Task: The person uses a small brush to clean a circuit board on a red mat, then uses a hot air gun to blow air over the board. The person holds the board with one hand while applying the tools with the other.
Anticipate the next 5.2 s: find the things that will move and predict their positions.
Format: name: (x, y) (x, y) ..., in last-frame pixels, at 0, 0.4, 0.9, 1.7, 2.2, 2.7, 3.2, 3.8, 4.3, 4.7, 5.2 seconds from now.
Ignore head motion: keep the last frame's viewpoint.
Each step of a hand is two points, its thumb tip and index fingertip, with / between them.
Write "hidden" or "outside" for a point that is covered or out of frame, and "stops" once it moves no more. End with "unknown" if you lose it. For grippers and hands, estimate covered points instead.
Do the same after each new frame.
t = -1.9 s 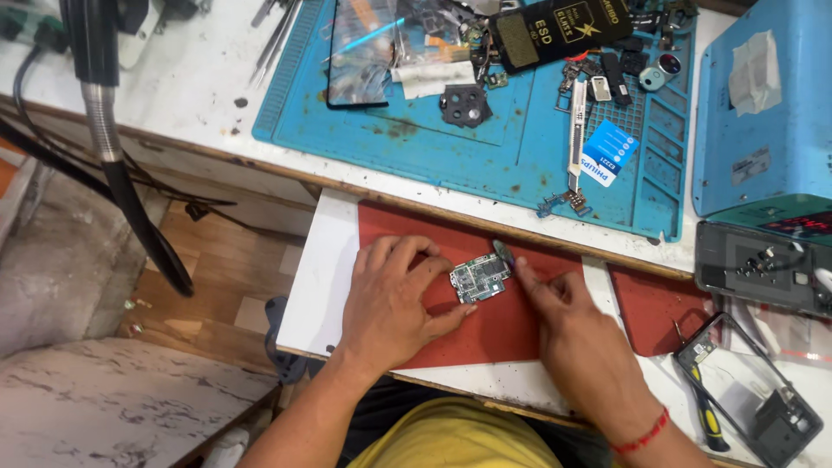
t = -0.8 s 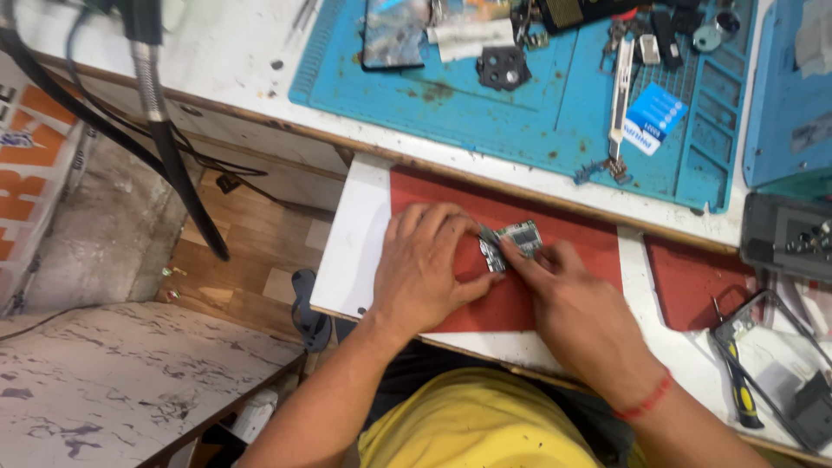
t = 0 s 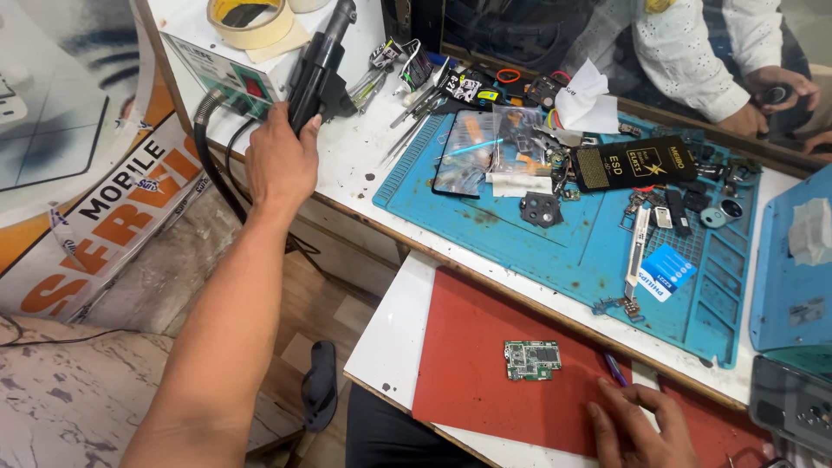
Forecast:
black hot air gun with hose: (316, 72) (412, 166) (496, 379) (431, 338) (428, 353) (432, 357) (437, 367) (424, 351) stops
left hand: (316, 121)/(286, 110) (394, 193)/(388, 161) (481, 462)/(459, 391) (478, 336)/(487, 328) (480, 350)/(487, 332) (483, 355)/(488, 339) (487, 360)/(489, 348) (483, 352)/(485, 339) (481, 348)/(483, 331) (485, 354)/(488, 348) (487, 353)/(487, 338)
right hand: (598, 406)/(609, 383) (581, 410)/(605, 380) (502, 418)/(541, 372) (562, 387)/(546, 337) (553, 382)/(545, 341) stops

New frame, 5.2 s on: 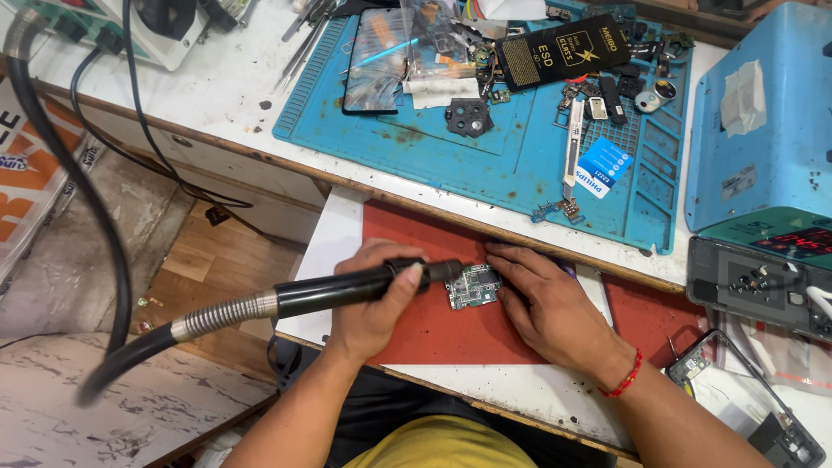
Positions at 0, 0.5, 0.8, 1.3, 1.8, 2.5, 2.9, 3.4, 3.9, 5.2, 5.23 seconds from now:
black hot air gun with hose: (360, 286) (357, 291) (373, 297) (356, 293) (357, 287) (364, 292) (378, 303) (363, 295) (359, 290) (372, 300) (365, 293)

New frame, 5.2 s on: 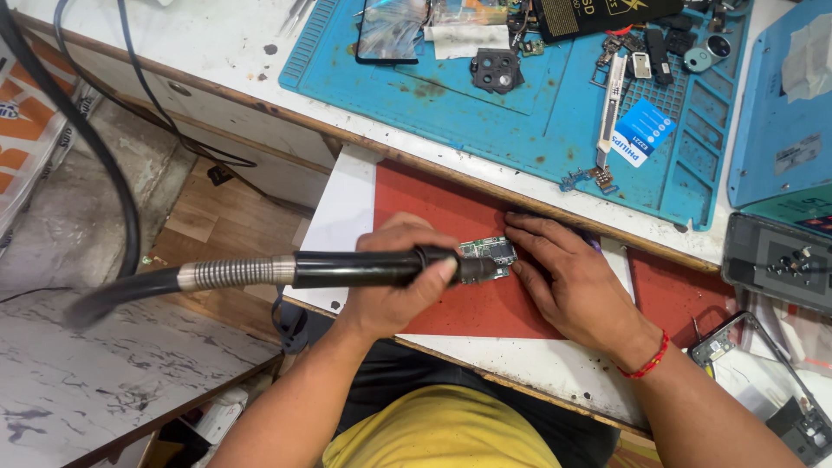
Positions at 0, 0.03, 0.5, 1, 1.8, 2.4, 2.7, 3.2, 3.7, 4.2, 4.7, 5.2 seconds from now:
black hot air gun with hose: (383, 269) (376, 261) (375, 262) (373, 257) (356, 278) (358, 288) (372, 299) (372, 289) (368, 282) (366, 277) (372, 286) (380, 289)
left hand: (448, 261)/(448, 240) (446, 256)/(445, 236) (445, 260)/(445, 239) (444, 252)/(440, 231) (429, 271)/(431, 246) (429, 280)/(426, 252) (440, 291)/(438, 262) (446, 289)/(442, 250) (447, 285)/(445, 254) (441, 286)/(438, 253) (443, 286)/(440, 252) (445, 291)/(443, 260)

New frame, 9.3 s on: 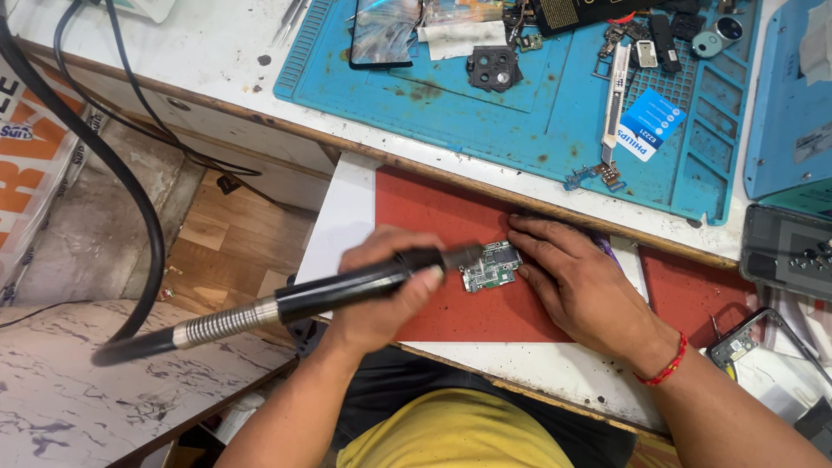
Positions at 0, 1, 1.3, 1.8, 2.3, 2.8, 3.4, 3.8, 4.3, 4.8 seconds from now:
black hot air gun with hose: (368, 282) (378, 292) (385, 300) (381, 295) (373, 289) (371, 282) (378, 293) (368, 276) (368, 286) (371, 289)
left hand: (444, 284)/(447, 263) (451, 283)/(447, 257) (456, 298)/(451, 261) (453, 297)/(447, 257) (450, 292)/(448, 260) (450, 285)/(444, 253) (450, 289)/(446, 260) (445, 279)/(441, 251) (444, 283)/(438, 252) (445, 293)/(443, 259)

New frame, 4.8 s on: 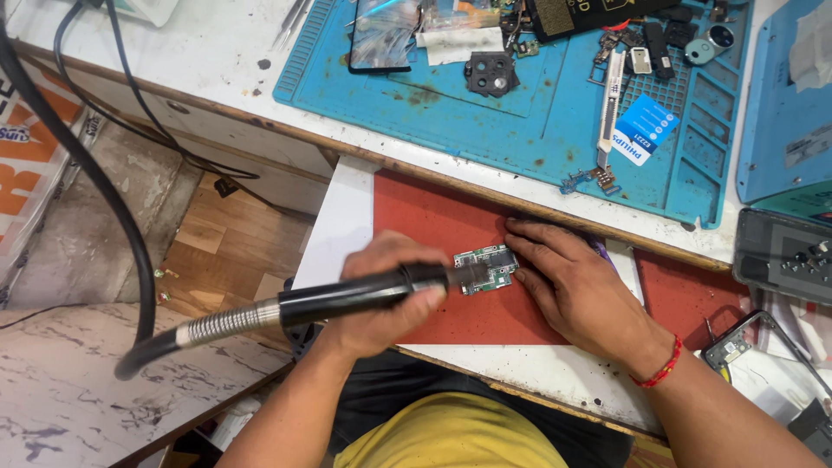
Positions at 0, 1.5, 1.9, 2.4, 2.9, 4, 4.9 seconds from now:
left hand: (445, 295)/(443, 261) (444, 289)/(444, 267) (440, 283)/(435, 249) (443, 287)/(439, 256) (441, 290)/(438, 259) (439, 281)/(431, 249) (438, 283)/(430, 252)

